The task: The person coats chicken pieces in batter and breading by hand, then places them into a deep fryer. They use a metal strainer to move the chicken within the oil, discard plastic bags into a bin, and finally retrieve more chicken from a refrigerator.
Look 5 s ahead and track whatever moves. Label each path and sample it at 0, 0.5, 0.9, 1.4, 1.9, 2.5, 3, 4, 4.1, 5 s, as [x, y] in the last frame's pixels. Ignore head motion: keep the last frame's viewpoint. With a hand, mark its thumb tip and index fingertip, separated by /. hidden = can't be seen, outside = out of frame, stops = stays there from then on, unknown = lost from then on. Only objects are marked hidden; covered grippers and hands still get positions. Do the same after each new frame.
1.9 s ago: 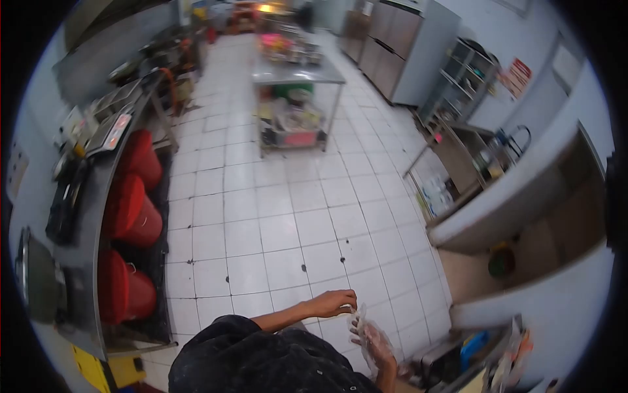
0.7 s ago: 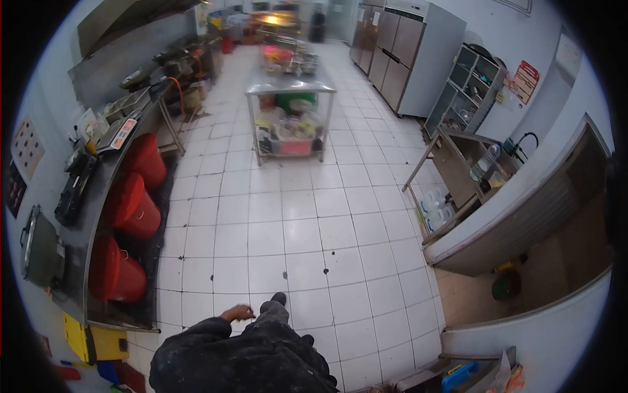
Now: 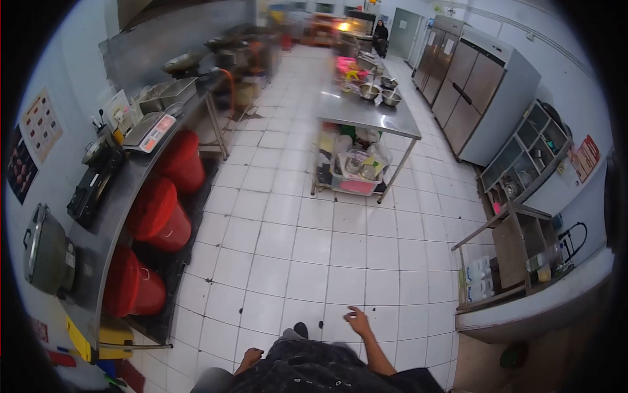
left hand: [264, 356]/[263, 352] [264, 250]/[261, 251] [251, 224]/[246, 226] [237, 129]/[237, 131] [257, 101]/[257, 103] [262, 80]/[262, 82] [273, 66]/[273, 67] [272, 60]/[271, 60] [275, 57]/[274, 58] [276, 52]/[276, 53]
right hand: [344, 317]/[349, 307] [355, 289]/[359, 293] [298, 140]/[300, 139] [304, 145]/[309, 150] [295, 80]/[297, 81] [304, 83]/[306, 84] [304, 61]/[304, 62] [271, 32]/[270, 31] stops

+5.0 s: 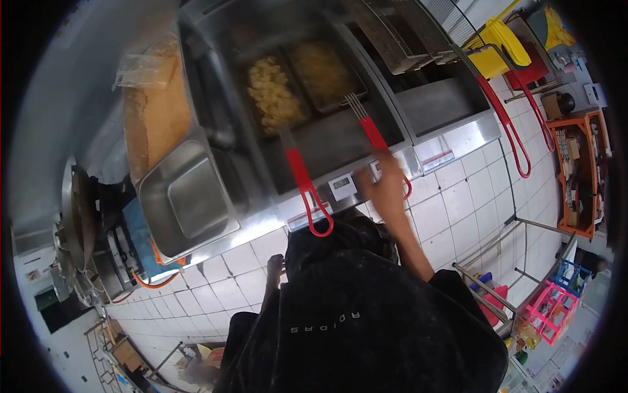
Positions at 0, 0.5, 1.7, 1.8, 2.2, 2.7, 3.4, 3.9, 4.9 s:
right hand: [365, 168]/[373, 149] [388, 183]/[391, 154] [376, 162]/[385, 150] [375, 165]/[385, 153] [383, 168]/[390, 158] [384, 170]/[392, 160] [381, 162]/[389, 152] [378, 157]/[388, 145] [343, 203]/[345, 186]

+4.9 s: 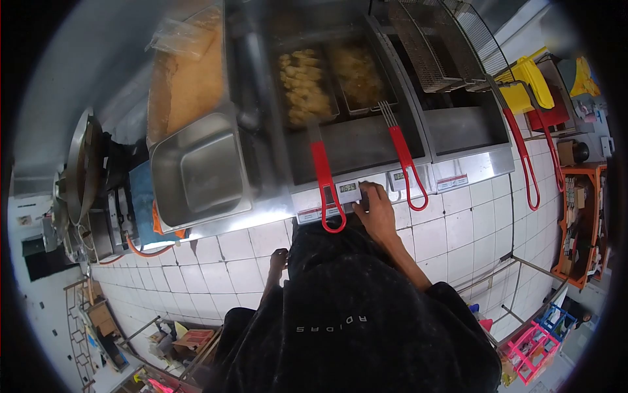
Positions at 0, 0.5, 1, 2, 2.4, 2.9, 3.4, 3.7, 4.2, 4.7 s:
slotted metal spatula with wooden handle: hidden hidden hidden hidden hidden [86, 238] [70, 231] [64, 233] [69, 256] [133, 238]
left hand: [288, 251]/[288, 249] [288, 248]/[290, 246] [287, 249]/[288, 247] [243, 329]/[244, 327] [245, 326]/[250, 323] [217, 326]/[221, 324] [214, 313]/[217, 312] [199, 318]/[203, 316] [217, 316]/[220, 314] [206, 298]/[208, 297]
right hand: [359, 204]/[365, 187] [372, 232]/[374, 225] [382, 240]/[385, 238] [288, 262]/[290, 254] [181, 284]/[182, 276] [83, 235]/[85, 235] [66, 225]/[68, 226] [60, 229]/[62, 228] [69, 255]/[71, 248] [140, 290]/[146, 258]

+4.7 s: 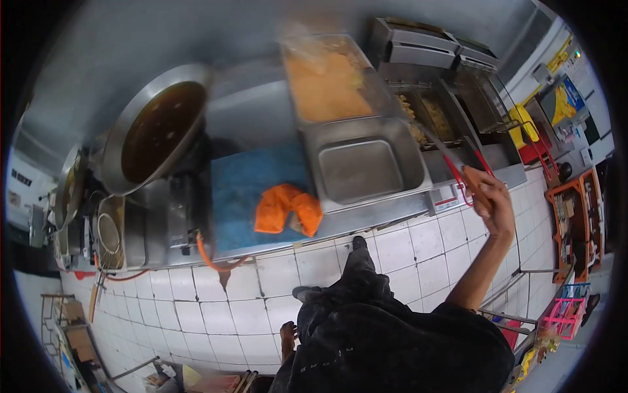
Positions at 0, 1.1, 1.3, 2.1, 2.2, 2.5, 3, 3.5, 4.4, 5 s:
slotted metal spatula with wooden handle: [449, 155] [441, 127] [446, 134] [434, 101] [426, 106] [432, 120] [434, 126] [427, 96] [454, 122] [454, 121]
left hand: [293, 322]/[294, 322] [351, 273]/[352, 274] [352, 272]/[353, 272] [355, 274]/[352, 274] [353, 272]/[350, 273] [356, 275]/[358, 276] [356, 269]/[353, 270] [359, 274]/[360, 274] [358, 271]/[358, 272] [354, 269]/[352, 270]
right hand: [483, 186]/[470, 168] [456, 132]/[447, 127] [464, 135]/[454, 130] [447, 113]/[439, 106] [439, 116]/[431, 109] [448, 126]/[438, 121] [446, 131]/[440, 127] [437, 104]/[430, 97] [466, 124]/[457, 122] [463, 126]/[456, 120]

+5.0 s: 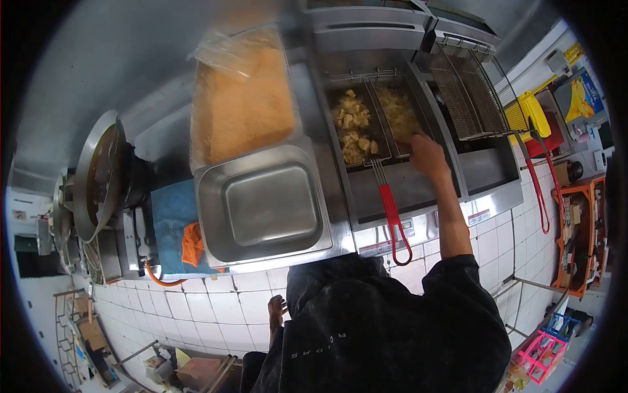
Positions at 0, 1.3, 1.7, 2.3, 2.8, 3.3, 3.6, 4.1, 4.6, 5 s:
slotted metal spatula with wooden handle: [395, 140] [369, 124] [357, 113] [379, 122] [375, 146] [390, 137] [387, 132] [374, 124] [385, 131] [379, 129]
right hand: [410, 148]/[400, 138] [388, 134]/[381, 120] [370, 123]/[369, 115] [396, 133]/[393, 126] [396, 155]/[391, 147] [408, 147]/[403, 138] [403, 141]/[399, 133] [387, 135]/[383, 125] [397, 146]/[393, 134] [386, 141]/[385, 130]

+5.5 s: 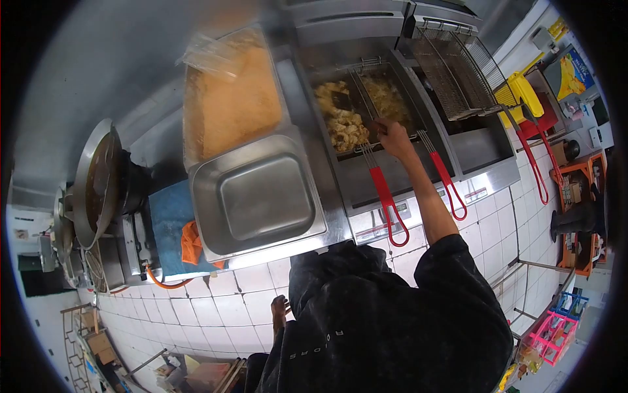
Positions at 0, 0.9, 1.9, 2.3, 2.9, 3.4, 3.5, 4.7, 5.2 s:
slotted metal spatula with wooden handle: [364, 115] [366, 120] [366, 131] [377, 145] [378, 147] [364, 135] [367, 136] [348, 113] [242, 217]
left hand: [282, 296]/[283, 295] [282, 297]/[284, 295] [284, 296]/[287, 295] [283, 296]/[286, 296] [276, 292]/[277, 290] [282, 299]/[284, 298] [281, 299]/[283, 298] [283, 308]/[285, 307] [250, 330]/[252, 328]
right hand: [381, 132]/[377, 121] [389, 138]/[384, 128] [386, 147]/[384, 136] [394, 140]/[391, 134] [393, 149]/[387, 141] [381, 146]/[376, 137] [381, 146]/[377, 138] [361, 133]/[362, 124] [233, 209]/[233, 180]

